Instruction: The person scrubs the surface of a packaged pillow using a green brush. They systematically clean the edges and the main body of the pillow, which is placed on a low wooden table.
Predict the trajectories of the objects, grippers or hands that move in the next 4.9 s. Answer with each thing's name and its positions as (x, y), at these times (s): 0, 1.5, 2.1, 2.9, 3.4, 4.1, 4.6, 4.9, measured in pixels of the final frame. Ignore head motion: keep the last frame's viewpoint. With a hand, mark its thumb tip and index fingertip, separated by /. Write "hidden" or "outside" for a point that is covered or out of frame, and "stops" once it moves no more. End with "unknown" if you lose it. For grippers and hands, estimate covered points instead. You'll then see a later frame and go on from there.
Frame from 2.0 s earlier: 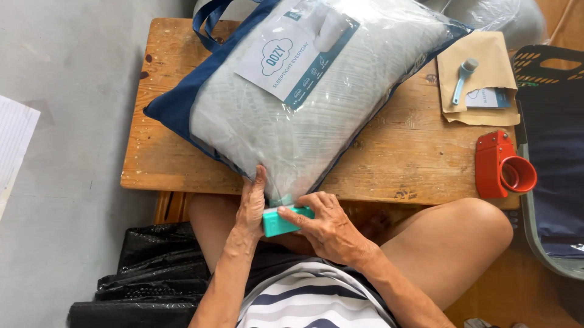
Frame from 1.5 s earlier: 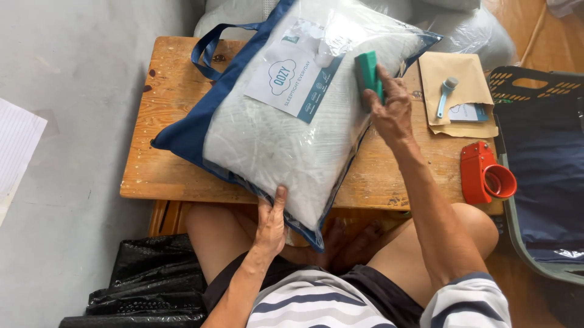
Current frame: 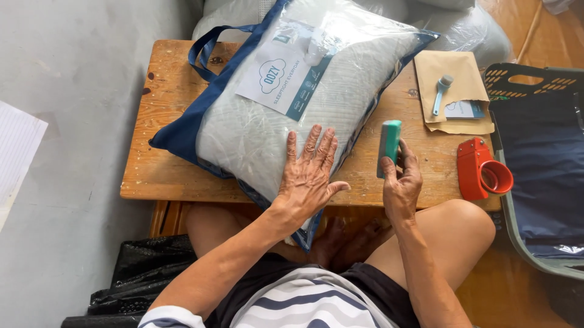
green scrub brush: (390, 149) (274, 105) (318, 97) (300, 75) (335, 72) (247, 135) (258, 66) (215, 69)
white pillow in clear and navy bag: (288, 100) (289, 106) (286, 103) (266, 108) (281, 110) (276, 104) stops
left hand: (353, 186)/(336, 140) (275, 169)/(224, 168) (272, 139)/(240, 124) (219, 158)/(183, 160) (331, 110)/(308, 72) (177, 149)/(192, 161) (195, 149)/(209, 169) (196, 151)/(211, 168)
right hand: (384, 157)/(401, 138) (289, 116)/(280, 94) (325, 107)/(326, 83) (303, 96)/(305, 70) (340, 87)/(349, 66) (259, 145)/(251, 123) (267, 83)/(261, 62) (234, 82)/(221, 70)

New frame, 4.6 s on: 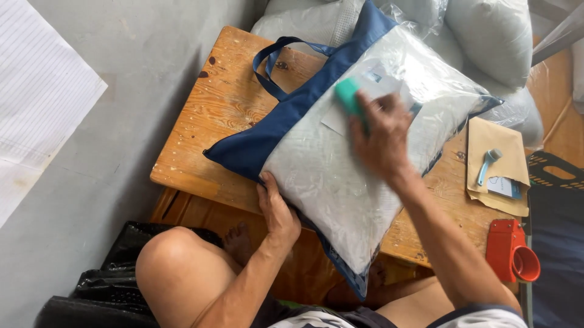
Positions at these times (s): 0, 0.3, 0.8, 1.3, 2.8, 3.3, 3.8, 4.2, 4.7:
green scrub brush: (352, 100) (311, 92) (282, 139) (261, 174) (355, 141) (353, 238) (401, 151) (377, 159) (399, 183)
white pillow in clear and navy bag: (352, 138) (353, 138) (348, 138) (349, 138) (356, 140) (364, 145) (385, 114) (389, 116) (380, 117)
left hand: (264, 166)/(255, 182) (262, 167)/(257, 180) (258, 153)/(256, 170) (237, 163)/(259, 163) (282, 159)/(273, 151) (300, 175)/(287, 152) (364, 155)/(348, 126) (414, 106)/(409, 89) (402, 128)/(405, 95)
right hand: (354, 120)/(356, 97) (326, 110)/(317, 94) (299, 150)/(292, 128) (276, 189)/(259, 168) (361, 162)/(363, 136) (357, 253)/(359, 227) (408, 164)/(407, 139) (385, 173)/(383, 150) (406, 196)/(404, 175)

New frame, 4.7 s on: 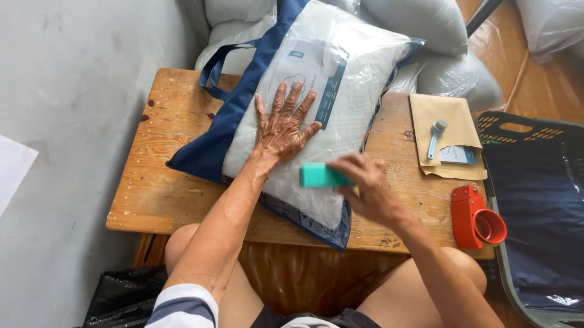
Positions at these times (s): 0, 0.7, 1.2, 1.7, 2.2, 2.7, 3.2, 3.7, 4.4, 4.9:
green scrub brush: (326, 176) (335, 220) (363, 121) (333, 233) (335, 171) (353, 165) (317, 236) (337, 128) (340, 248) (317, 143)
white pillow in clear and navy bag: (297, 118) (305, 114) (310, 111) (307, 113) (306, 113) (303, 117) stops
left hand: (319, 123)/(315, 93) (318, 122)/(316, 97) (336, 133)/(316, 97) (334, 136)/(318, 98) (323, 123)/(313, 96) (325, 123)/(316, 93) (326, 124)/(321, 94) (328, 92)/(326, 94) (347, 128)/(335, 90) (343, 92)/(334, 88)
right hand: (336, 186)/(327, 168) (346, 222)/(338, 206) (360, 135)/(367, 115) (340, 241)/(330, 221) (340, 185)/(340, 165) (356, 175)/(357, 154) (339, 243)/(318, 228) (345, 151)/(343, 122) (353, 253)/(334, 235) (323, 157)/(324, 128)

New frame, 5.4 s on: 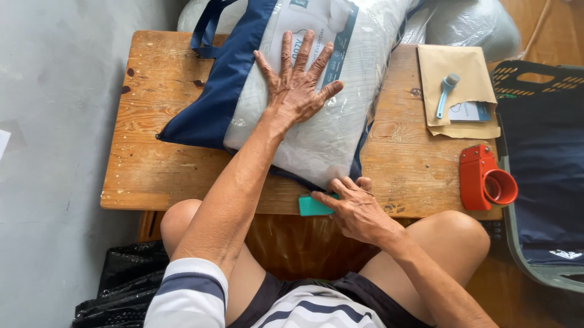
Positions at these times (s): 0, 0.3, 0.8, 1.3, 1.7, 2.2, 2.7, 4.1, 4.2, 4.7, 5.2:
green scrub brush: (318, 205) (355, 102) (335, 200) (317, 112) (300, 152) (330, 206) (329, 121) (284, 183) (328, 153) (362, 141) (347, 82)
white pillow in clear and navy bag: (299, 75) (300, 73) (299, 75) (303, 74) (314, 75) (312, 70) (309, 72) (305, 77) stops
left hand: (342, 82)/(331, 43) (329, 70)/(329, 41) (329, 81)/(315, 47) (227, 97)/(210, 87) (243, 112)/(232, 95) (242, 112)/(228, 96) (249, 116)/(225, 99) (247, 176)/(262, 193) (282, 189)/(276, 211) (344, 108)/(332, 66) (279, 186)/(264, 183)
right hand: (334, 210)/(313, 189) (362, 123)/(356, 96) (362, 204)/(333, 192) (326, 134)/(320, 103) (309, 163)/(299, 144) (340, 213)/(328, 193) (337, 136)/(336, 112) (299, 190)/(287, 175) (326, 175)/(330, 148) (364, 157)/(374, 131) (344, 99)/(363, 65)

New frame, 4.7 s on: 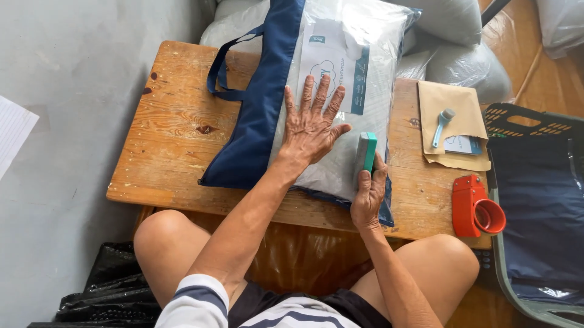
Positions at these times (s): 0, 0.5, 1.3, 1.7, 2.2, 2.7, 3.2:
green scrub brush: (366, 157) (357, 102) (277, 100) (252, 157) (253, 149) (271, 146) (315, 104)
left hand: (352, 125)/(344, 87) (285, 190)/(271, 187) (244, 175)/(258, 175) (250, 178)/(261, 173) (258, 183)/(267, 180) stops
right hand: (367, 172)/(377, 149) (354, 116)/(373, 88) (287, 116)/(280, 94) (262, 144)/(248, 134) (266, 145)/(253, 136) (290, 147)/(275, 138) (329, 120)/(319, 102)

